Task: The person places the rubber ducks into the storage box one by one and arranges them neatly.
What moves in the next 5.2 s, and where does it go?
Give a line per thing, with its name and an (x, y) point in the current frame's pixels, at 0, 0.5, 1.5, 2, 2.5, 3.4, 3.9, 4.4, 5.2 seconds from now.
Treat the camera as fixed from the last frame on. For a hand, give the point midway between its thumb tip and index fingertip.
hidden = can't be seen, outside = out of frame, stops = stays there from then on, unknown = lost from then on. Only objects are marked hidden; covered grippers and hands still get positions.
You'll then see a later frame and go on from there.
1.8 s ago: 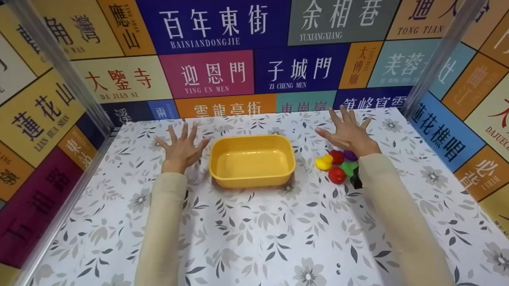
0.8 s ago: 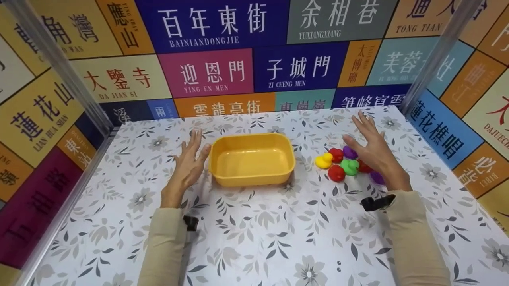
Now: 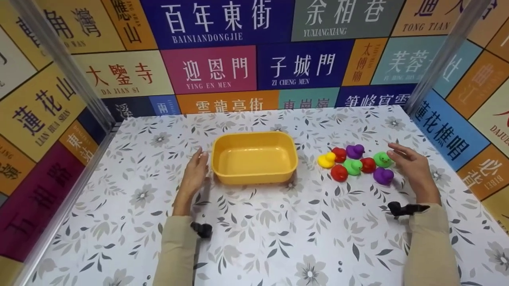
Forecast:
green rubber duck: (383, 160) (383, 160) (383, 156) (375, 140) (352, 133) (295, 135) (276, 138) (254, 146) (230, 147)
left hand: (208, 145) (217, 153) stops
right hand: (393, 144) (389, 149) (388, 145) (379, 132) (357, 124) (300, 128) (281, 132) (258, 141) (235, 142)

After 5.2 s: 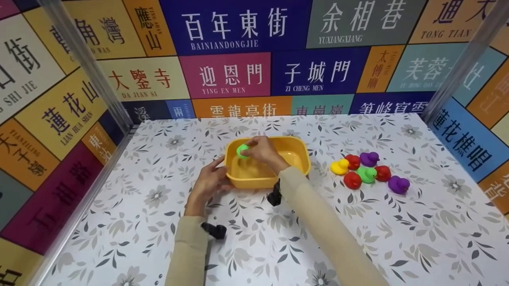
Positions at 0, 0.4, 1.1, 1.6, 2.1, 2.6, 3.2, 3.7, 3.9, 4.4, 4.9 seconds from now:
right hand: (249, 146) (246, 152) (247, 147) (262, 126) (310, 123) (356, 123) (384, 133) (385, 141) (382, 145) (377, 150) (376, 150)

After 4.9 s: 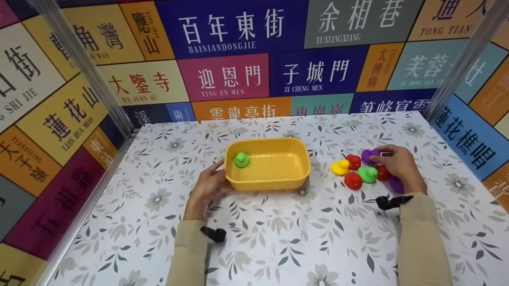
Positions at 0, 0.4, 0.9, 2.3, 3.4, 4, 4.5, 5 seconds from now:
purple rubber duck: (370, 156) (369, 145) (359, 142) (307, 137) (267, 155) (258, 156) stops
right hand: (376, 149) (375, 139) (362, 135) (307, 131) (268, 151) (257, 153) (256, 155) (260, 152)

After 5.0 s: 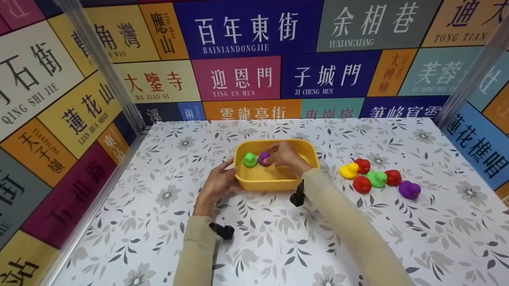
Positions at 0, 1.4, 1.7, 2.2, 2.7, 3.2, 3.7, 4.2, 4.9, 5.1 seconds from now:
red rubber duck: (362, 166) (362, 166) (362, 166) (362, 166) (362, 166) (362, 165) (363, 158) (353, 147) (328, 150) (322, 150)
right hand: (270, 153) (365, 137) (371, 142) (369, 153) (366, 159) (366, 162) (366, 156) (358, 143) (331, 144) (326, 146)

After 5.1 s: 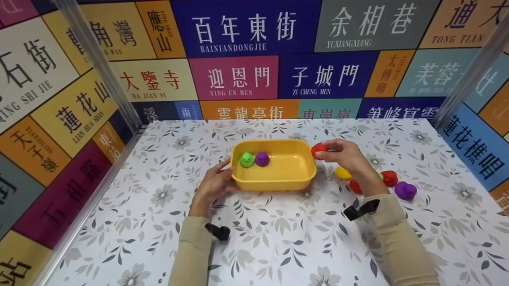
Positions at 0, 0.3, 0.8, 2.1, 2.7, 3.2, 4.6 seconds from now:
red rubber duck: (319, 151) (309, 146) (293, 145) (277, 158) stops
right hand: (323, 146) (313, 141) (296, 139) (280, 154) (288, 144) (319, 135) (353, 160)

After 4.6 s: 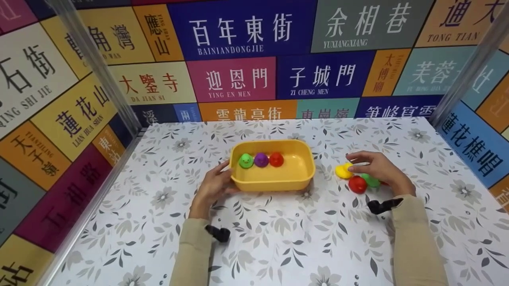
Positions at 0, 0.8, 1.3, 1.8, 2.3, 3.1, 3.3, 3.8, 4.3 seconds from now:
yellow rubber duck: (344, 171) (344, 170) (339, 160) (327, 153) (309, 152) (295, 153) (294, 155) stops
right hand: (351, 159) (350, 163) (344, 156) (329, 148) (313, 148) (298, 147) (297, 148) (295, 150) (296, 153)

